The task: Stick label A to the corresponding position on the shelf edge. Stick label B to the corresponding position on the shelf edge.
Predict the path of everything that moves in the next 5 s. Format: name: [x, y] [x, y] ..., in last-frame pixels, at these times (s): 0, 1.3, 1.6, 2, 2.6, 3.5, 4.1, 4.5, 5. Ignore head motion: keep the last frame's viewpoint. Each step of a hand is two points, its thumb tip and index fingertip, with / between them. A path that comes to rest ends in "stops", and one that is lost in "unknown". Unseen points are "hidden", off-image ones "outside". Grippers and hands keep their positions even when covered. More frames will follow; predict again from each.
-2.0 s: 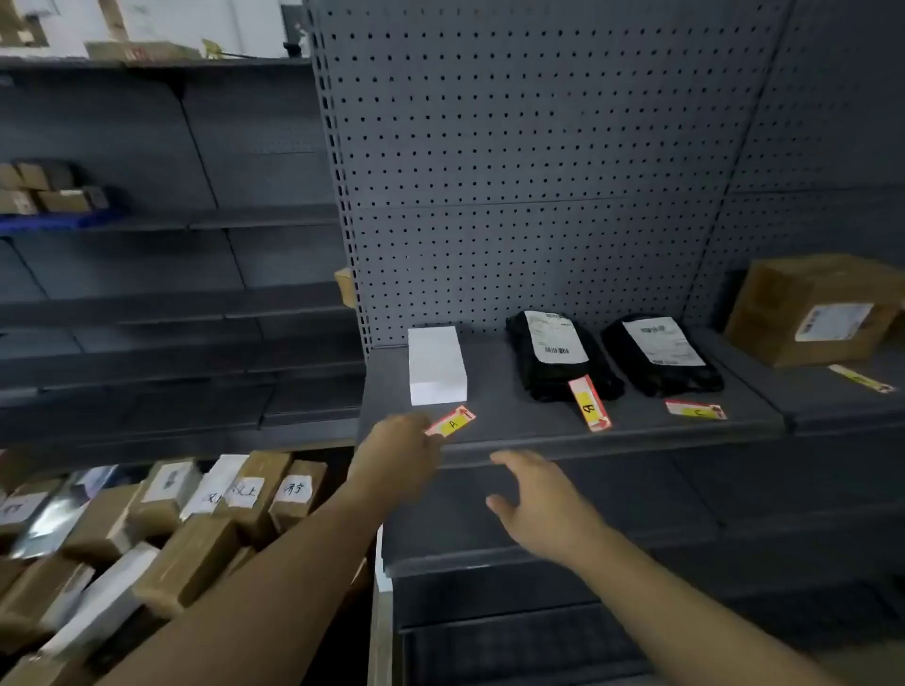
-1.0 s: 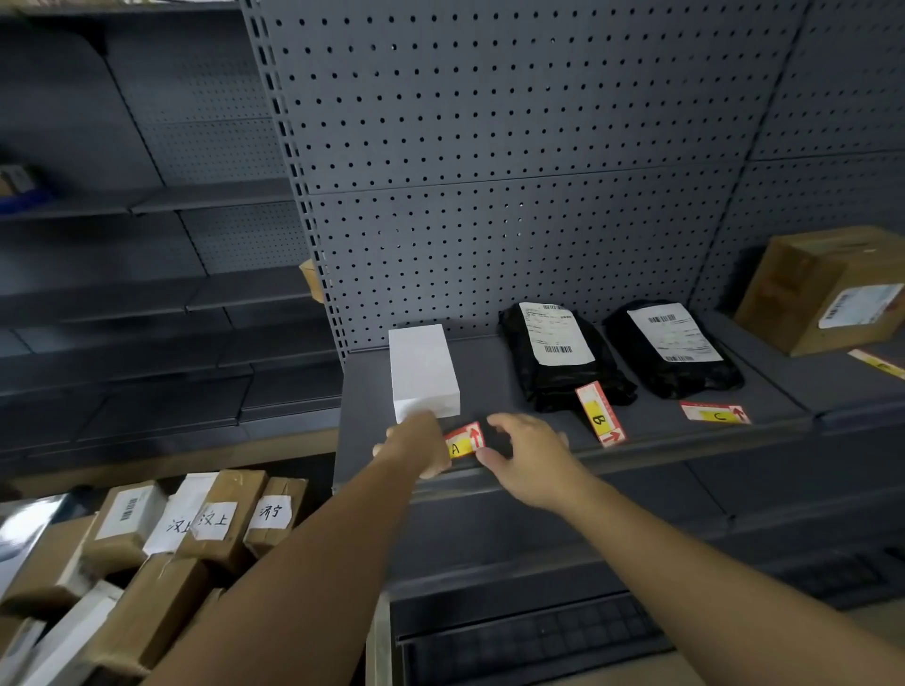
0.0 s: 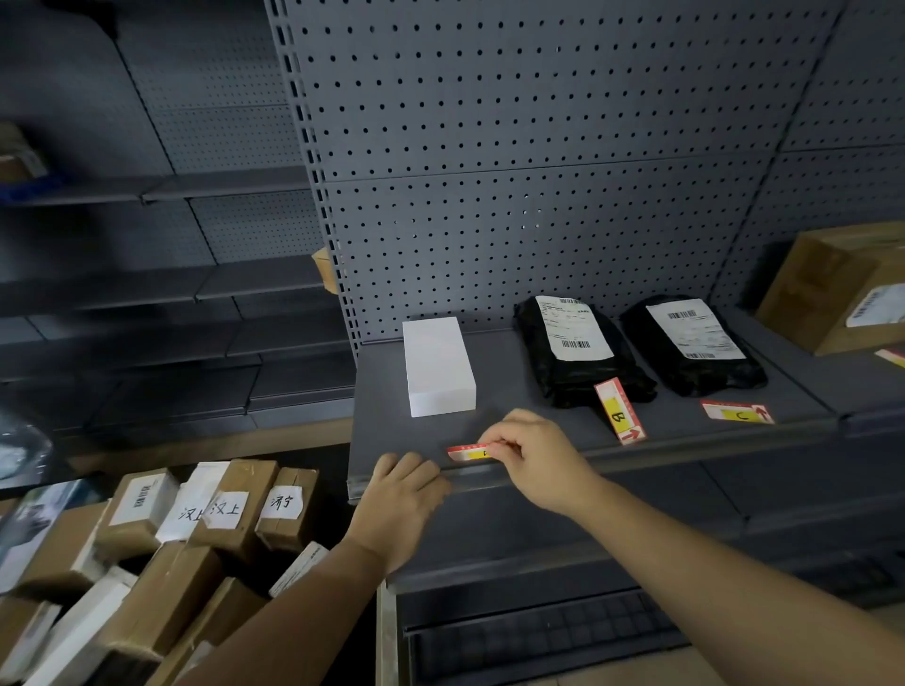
red and yellow label A: [475, 451] [472, 479] stops
red and yellow label B: [619, 410] [619, 410] [617, 407] [617, 409] [651, 410] [629, 459] [633, 458] [621, 460] [621, 460]
left hand: [436, 501]/[447, 489] [466, 482]/[468, 484] [597, 432]/[586, 437] [618, 409]/[620, 424] [594, 475]/[612, 450] [607, 484]/[634, 461] [626, 474]/[630, 459] [715, 461]/[722, 440] [749, 458]/[748, 434]
right hand: [491, 443]/[479, 446] [533, 460]/[527, 449] [633, 426]/[633, 420] [647, 418]/[645, 415] [688, 411]/[679, 406] [658, 437]/[648, 442] [676, 432]/[661, 422] [767, 403]/[763, 394] [762, 415]/[754, 404]

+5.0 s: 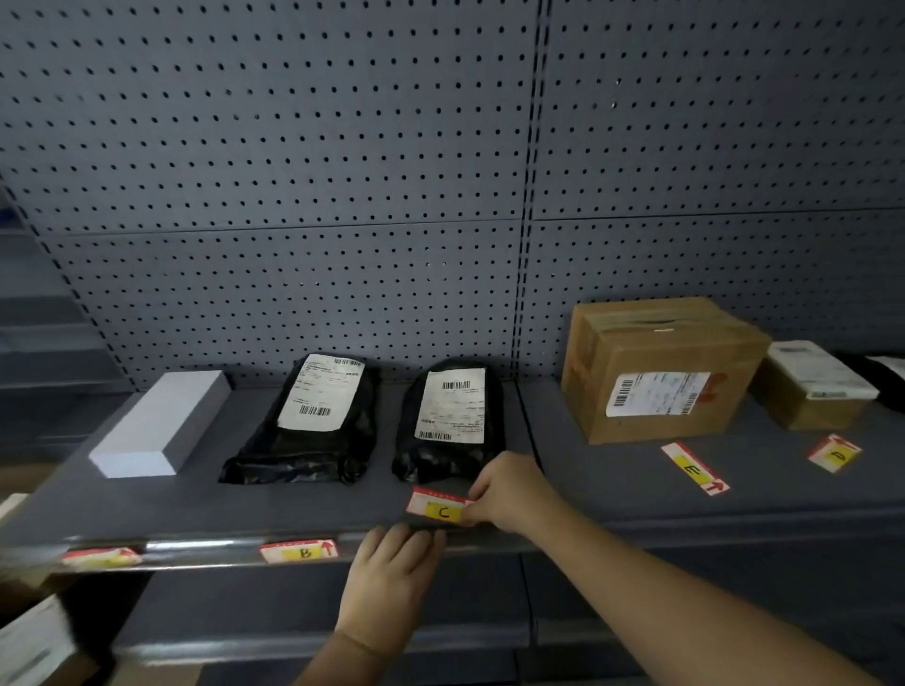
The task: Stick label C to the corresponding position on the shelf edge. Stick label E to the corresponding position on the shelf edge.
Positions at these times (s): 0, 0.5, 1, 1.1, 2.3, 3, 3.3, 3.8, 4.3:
red and yellow label C: [441, 506] [442, 506] [445, 486] [454, 489] [469, 543] [457, 543] stops
red and yellow label E: [694, 468] [694, 468] [694, 468] [694, 468] [694, 468] [694, 468] [695, 468] [675, 464] [676, 459]
left hand: [421, 567]/[437, 537] [422, 562]/[441, 539] [423, 581]/[441, 555] [424, 582]/[444, 551] [421, 593]/[448, 556] [632, 558]/[641, 536] [675, 549]/[687, 521] [685, 542]/[693, 521] [717, 555]/[734, 530]
right hand: [454, 516]/[467, 499] [462, 521]/[468, 508] [473, 491]/[471, 485] [482, 490]/[475, 485] [484, 533]/[478, 541] [708, 490]/[710, 483] [720, 478]/[728, 459] [699, 489]/[715, 470] [725, 460]/[723, 463]

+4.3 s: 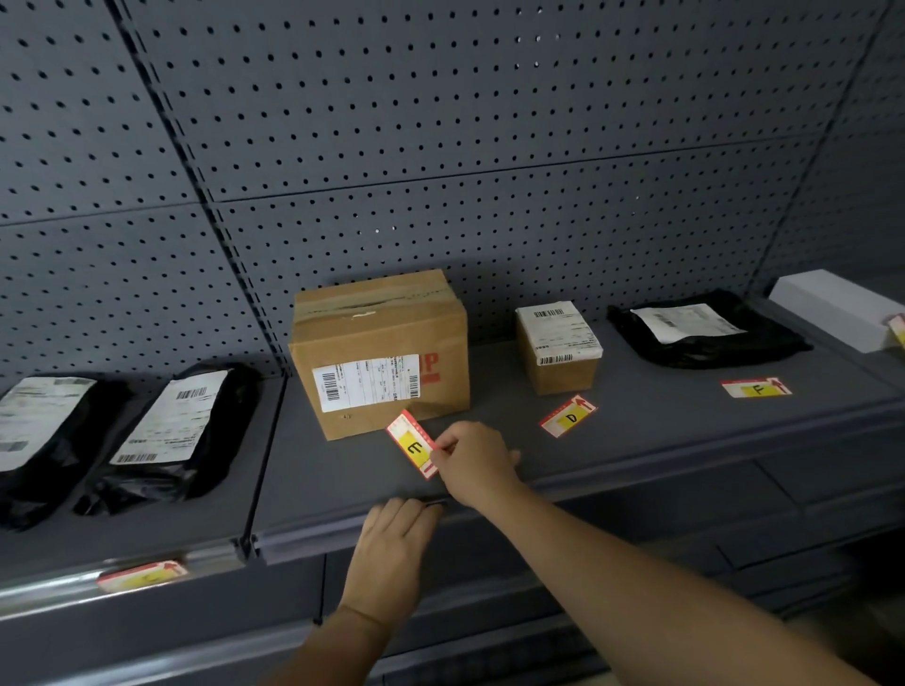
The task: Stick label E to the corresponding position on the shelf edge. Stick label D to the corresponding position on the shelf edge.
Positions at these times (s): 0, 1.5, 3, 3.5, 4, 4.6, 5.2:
red and yellow label E: [414, 444] [610, 474] stops
red and yellow label D: [567, 416] [567, 416] [573, 412] [505, 425] [422, 463] [418, 470] [407, 502]
left hand: [423, 542]/[440, 515] [590, 520]/[599, 487] [558, 420]/[554, 414] [440, 506]/[428, 495] [354, 540]/[374, 513] [359, 545]/[376, 522] [352, 569]/[371, 537]
right hand: [436, 444]/[435, 447] [631, 454]/[623, 456] [589, 394]/[595, 396] [530, 411]/[528, 410] [440, 453]/[436, 448] [433, 458]/[431, 459] [419, 488]/[411, 490]

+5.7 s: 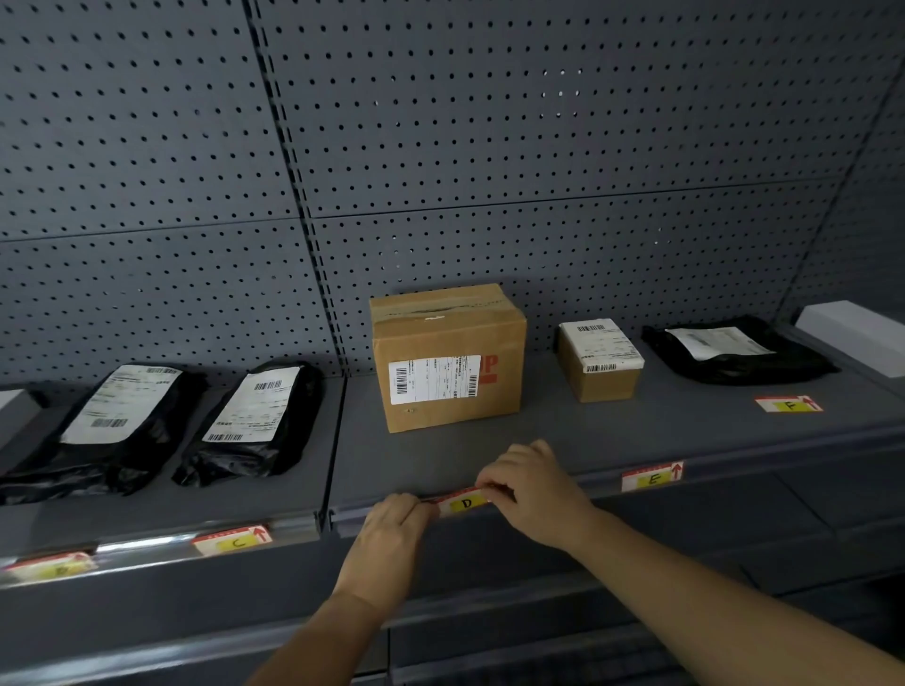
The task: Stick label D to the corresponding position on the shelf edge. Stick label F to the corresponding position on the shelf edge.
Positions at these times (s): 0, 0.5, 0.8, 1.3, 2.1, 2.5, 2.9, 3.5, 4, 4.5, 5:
red and yellow label D: [464, 501] [466, 506] [464, 509] [443, 513] [443, 513] [443, 513] [443, 513] [443, 513] [443, 513] [443, 513] hidden
red and yellow label F: [789, 405] [789, 405] [789, 405] [789, 405] [782, 403] [799, 402] [805, 395] [822, 403] [842, 431] [814, 448] [819, 452]
left hand: [415, 554]/[437, 519] [418, 538]/[432, 523] [428, 524]/[431, 518] [666, 457]/[659, 446] [783, 399]/[773, 389] [808, 393]/[796, 384] [832, 455]/[826, 430] [815, 457]/[824, 439] [825, 461]/[831, 457] [830, 456]/[831, 458] [832, 455]/[836, 456]
right hand: [481, 484]/[477, 485] [491, 487]/[485, 494] [499, 488]/[492, 480] [699, 431]/[695, 429] [819, 395]/[806, 385] [826, 387]/[832, 386] [850, 380]/[840, 381] [873, 386]/[862, 385] [896, 402]/[877, 400] [876, 432]/[862, 431] [895, 428]/[882, 426]

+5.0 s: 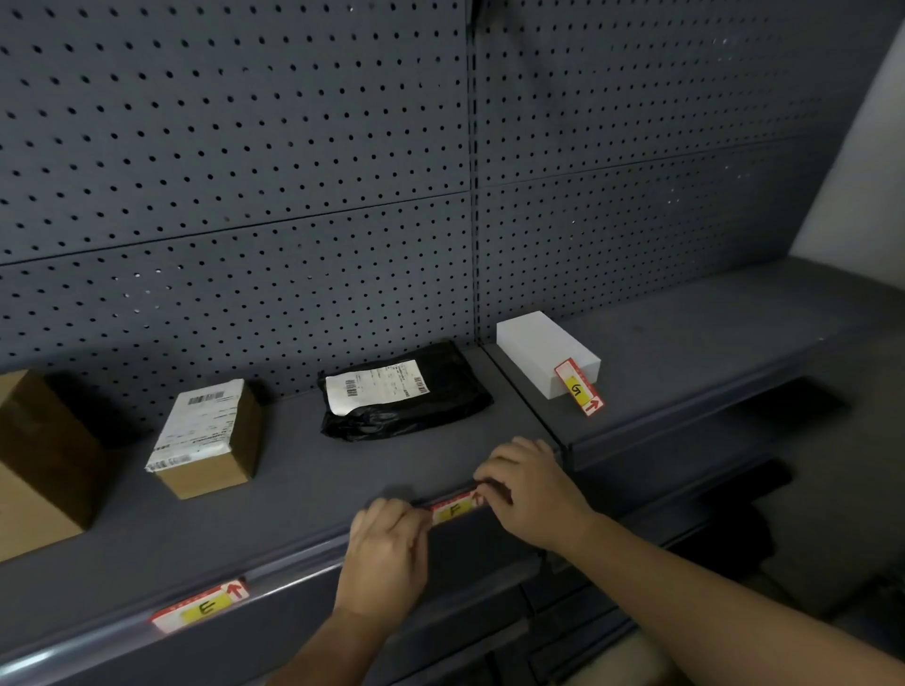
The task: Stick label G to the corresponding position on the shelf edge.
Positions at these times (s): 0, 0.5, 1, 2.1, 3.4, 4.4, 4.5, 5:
red and yellow label G: [578, 386] [576, 386] [572, 389] [626, 429] [622, 440] stops
left hand: [421, 528]/[428, 527] [562, 450]/[559, 437] [604, 458]/[609, 436] [604, 465]/[616, 445] [605, 459]/[610, 442] [598, 490]/[599, 446] [604, 490]/[600, 445] [509, 519]/[500, 468]
right hand: [482, 485]/[478, 481] [595, 400]/[599, 397] [586, 388]/[594, 386] [646, 405]/[637, 411] [654, 432]/[647, 416] [652, 440]/[642, 422] [652, 443]/[642, 423] [545, 481]/[532, 456]

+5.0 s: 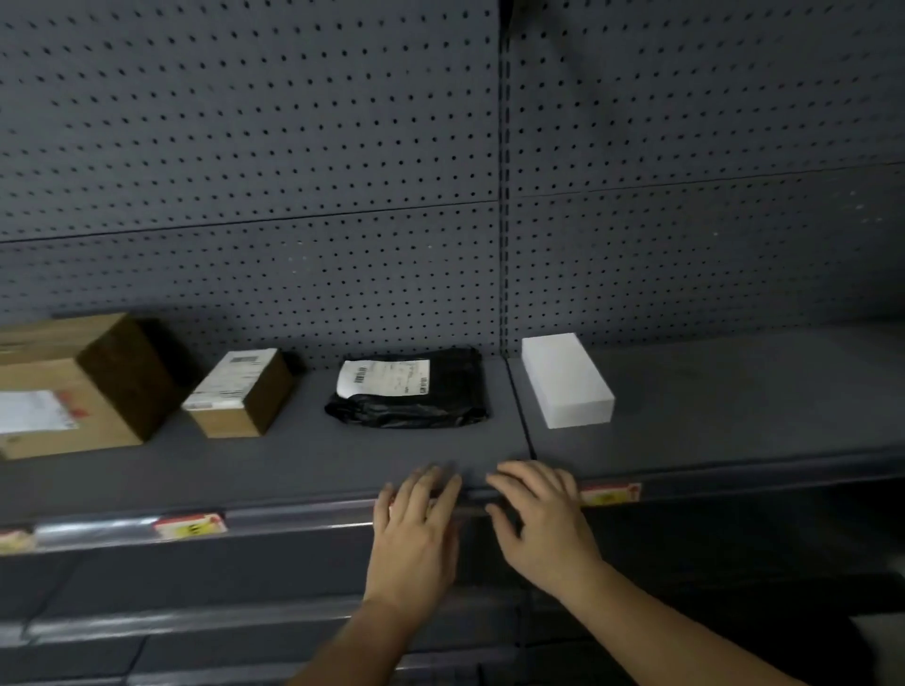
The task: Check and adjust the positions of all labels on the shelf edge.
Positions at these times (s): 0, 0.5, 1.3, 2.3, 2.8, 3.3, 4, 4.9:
left hand: [454, 536]/[457, 483] [369, 558]/[382, 505] [368, 546]/[386, 504] [221, 562]/[237, 511] [145, 549]/[170, 514] [149, 546]/[172, 520] [157, 532]/[171, 527] outside
right hand: [495, 510]/[490, 480] [420, 538]/[422, 504] [444, 527]/[434, 503] [278, 547]/[275, 513] [205, 546]/[202, 515] [206, 536]/[208, 516] [198, 522]/[203, 525] [14, 569]/[22, 545]

